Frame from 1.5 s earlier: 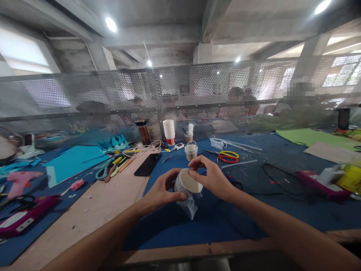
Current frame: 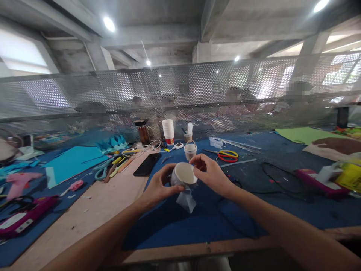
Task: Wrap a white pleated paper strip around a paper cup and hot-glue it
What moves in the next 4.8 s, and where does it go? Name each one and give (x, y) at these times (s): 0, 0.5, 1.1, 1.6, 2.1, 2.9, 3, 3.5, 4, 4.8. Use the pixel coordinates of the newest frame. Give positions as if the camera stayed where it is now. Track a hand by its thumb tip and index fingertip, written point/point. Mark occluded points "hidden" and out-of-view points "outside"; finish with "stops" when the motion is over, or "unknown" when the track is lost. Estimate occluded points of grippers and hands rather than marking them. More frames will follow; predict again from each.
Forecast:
paper cup with brown wrap: (184, 177) (178, 169) (175, 168) (174, 171) (173, 172) stops
white pleated paper strip: (186, 196) (184, 191) (183, 189) (187, 187) (188, 185) stops
left hand: (185, 189)/(182, 168) (179, 178)/(178, 160) (177, 178)/(176, 159) (178, 179)/(177, 162) (177, 179)/(176, 161) (175, 177)/(179, 162) (175, 178)/(179, 163) (175, 178)/(180, 163) (173, 178)/(180, 164) (176, 180)/(179, 162)
right hand: (194, 170)/(190, 164) (190, 165)/(187, 159) (187, 172)/(187, 159) (189, 171)/(190, 170) (189, 170)/(189, 173) (192, 166)/(191, 170) (191, 166)/(191, 170) (191, 166)/(192, 170) stops

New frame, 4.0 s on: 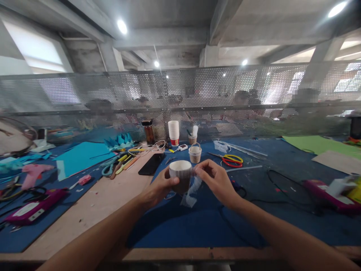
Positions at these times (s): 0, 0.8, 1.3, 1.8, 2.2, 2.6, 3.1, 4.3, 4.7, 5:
paper cup with brown wrap: (180, 176) (181, 176) (181, 177) (181, 176) (182, 176) (181, 175) (180, 173) (180, 171) stops
white pleated paper strip: (194, 186) (195, 186) (195, 187) (196, 186) (196, 186) (195, 186) (193, 191) (192, 193) (191, 194) (191, 190)
left hand: (179, 180)/(186, 166) (182, 182)/(185, 164) (181, 183)/(186, 166) (180, 182)/(184, 163) (181, 183)/(186, 165) (181, 180)/(184, 164) (184, 182)/(181, 162) (183, 178)/(180, 161) stops
right hand: (197, 168)/(197, 172) (195, 170)/(199, 172) (195, 170)/(199, 171) (196, 169)/(200, 171) (196, 170)/(201, 171) (196, 171)/(201, 170) (191, 179)/(192, 175) (191, 181)/(188, 180) (190, 186)/(184, 183) (194, 178)/(189, 175)

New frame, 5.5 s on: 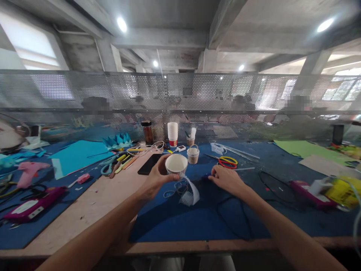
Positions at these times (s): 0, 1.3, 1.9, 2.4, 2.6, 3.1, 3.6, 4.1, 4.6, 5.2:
paper cup with brown wrap: (177, 167) (171, 169) (173, 170) (174, 172) (174, 174) (175, 176) (177, 178) stops
blue hot glue gun: (217, 177) (211, 169) (228, 182) stops
left hand: (180, 176)/(175, 156) (172, 172)/(171, 156) (175, 174)/(174, 160) (174, 177)/(176, 162) (172, 177)/(178, 163) (170, 178)/(180, 164) (170, 173)/(182, 169) (175, 173)/(187, 171) (186, 177)/(189, 173) (186, 177)/(186, 170)
right hand: (211, 176)/(213, 176) (213, 168)/(221, 174) (207, 168)/(211, 169) (191, 175)/(189, 176) (193, 169)/(192, 172) (192, 170)/(195, 173) (191, 170)/(196, 172) (189, 176)/(192, 176) stops

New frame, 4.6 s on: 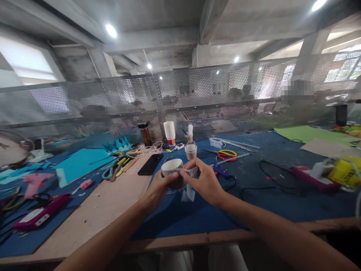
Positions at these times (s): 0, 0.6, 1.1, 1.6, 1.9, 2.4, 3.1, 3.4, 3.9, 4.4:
paper cup with brown wrap: (173, 173) (173, 173) (173, 174) (170, 174) (170, 175) (170, 175) (169, 174) (167, 171) (163, 168) (159, 164)
white pleated paper strip: (188, 185) (188, 185) (188, 186) (191, 177) (191, 177) (190, 177) (191, 176) (190, 176) (189, 176) (183, 172)
red and yellow scissors: (223, 154) (223, 154) (223, 154) (223, 154) (220, 156) (224, 147) (230, 134) (224, 136) (188, 208) (184, 203)
left hand: (180, 172)/(183, 169) (180, 172)/(181, 166) (180, 171)/(181, 166) (174, 169)/(177, 167) (176, 171)/(177, 167) (175, 170)/(177, 167) (174, 168)/(177, 167) (171, 165)/(175, 164) (166, 160)/(171, 157) (163, 153)/(169, 151)
right hand: (181, 172)/(185, 171) (181, 172)/(185, 170) (182, 171)/(186, 169) (211, 142)/(211, 146) (216, 151)/(217, 147) unknown

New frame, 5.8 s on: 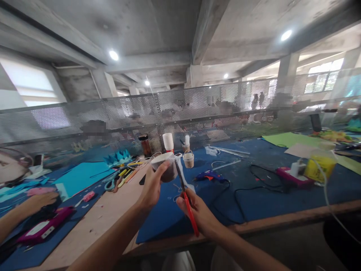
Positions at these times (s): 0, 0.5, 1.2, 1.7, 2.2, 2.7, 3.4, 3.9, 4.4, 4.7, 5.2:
paper cup with brown wrap: (165, 168) (166, 168) (169, 171) (169, 173) (170, 175) (169, 177) (169, 177) (170, 175) (172, 176) (172, 175) (171, 173)
white pleated paper strip: (183, 175) (182, 175) (182, 169) (181, 169) (181, 168) (180, 169) (180, 168) (181, 167) (183, 168) (183, 169) (185, 186)
red and yellow scissors: (186, 196) (186, 195) (187, 191) (188, 191) (189, 191) (189, 191) (191, 191) (192, 194) (193, 191) (194, 194) (209, 195)
left hand: (170, 164)/(168, 160) (168, 160)/(172, 160) (172, 162)/(175, 160) (173, 163)/(177, 163) (173, 163)/(177, 161) (172, 165)/(176, 165) (170, 166)/(175, 165) (172, 165)/(176, 165) stops
right hand: (178, 200)/(181, 204) (178, 200)/(182, 198) (181, 196)/(187, 191) (183, 194)/(188, 188) (185, 192)/(191, 188) (184, 193)/(192, 188) (185, 192)/(194, 189) (185, 195)/(192, 190) (189, 192)/(196, 191) (188, 194)/(196, 193) (195, 197)/(200, 202)

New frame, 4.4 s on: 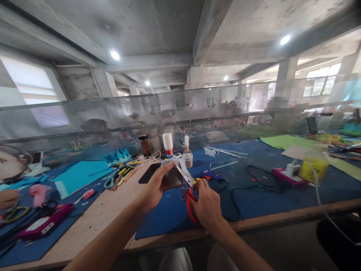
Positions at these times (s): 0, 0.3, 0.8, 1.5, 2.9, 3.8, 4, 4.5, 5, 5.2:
paper cup with brown wrap: (171, 174) (171, 173) (170, 172) (174, 182) (176, 187) (166, 184) (163, 182) (157, 174) (159, 176) (159, 177)
white pleated paper strip: (182, 166) (181, 167) (183, 184) (190, 190) (191, 193) (187, 185) (185, 181) (181, 187) (181, 198) (181, 200)
red and yellow scissors: (191, 189) (192, 192) (206, 193) (204, 172) (208, 179) (208, 176) (207, 185) (192, 229) (198, 230) (199, 229)
left hand: (175, 163)/(178, 162) (174, 162)/(177, 162) (174, 162)/(176, 162) (176, 174)/(181, 173) (171, 177)/(179, 178) (170, 176)/(171, 176) (167, 174)/(167, 172) (167, 179)/(154, 164) (168, 185)/(155, 165) (167, 186)/(155, 165)
right hand: (187, 190)/(194, 189) (187, 192)/(194, 191) (193, 194)/(197, 199) (191, 173)/(195, 175) (193, 174)/(193, 177) (195, 172)/(196, 174) (193, 181)/(195, 184) (184, 222)/(182, 250) (185, 218)/(192, 254) (186, 217)/(194, 253)

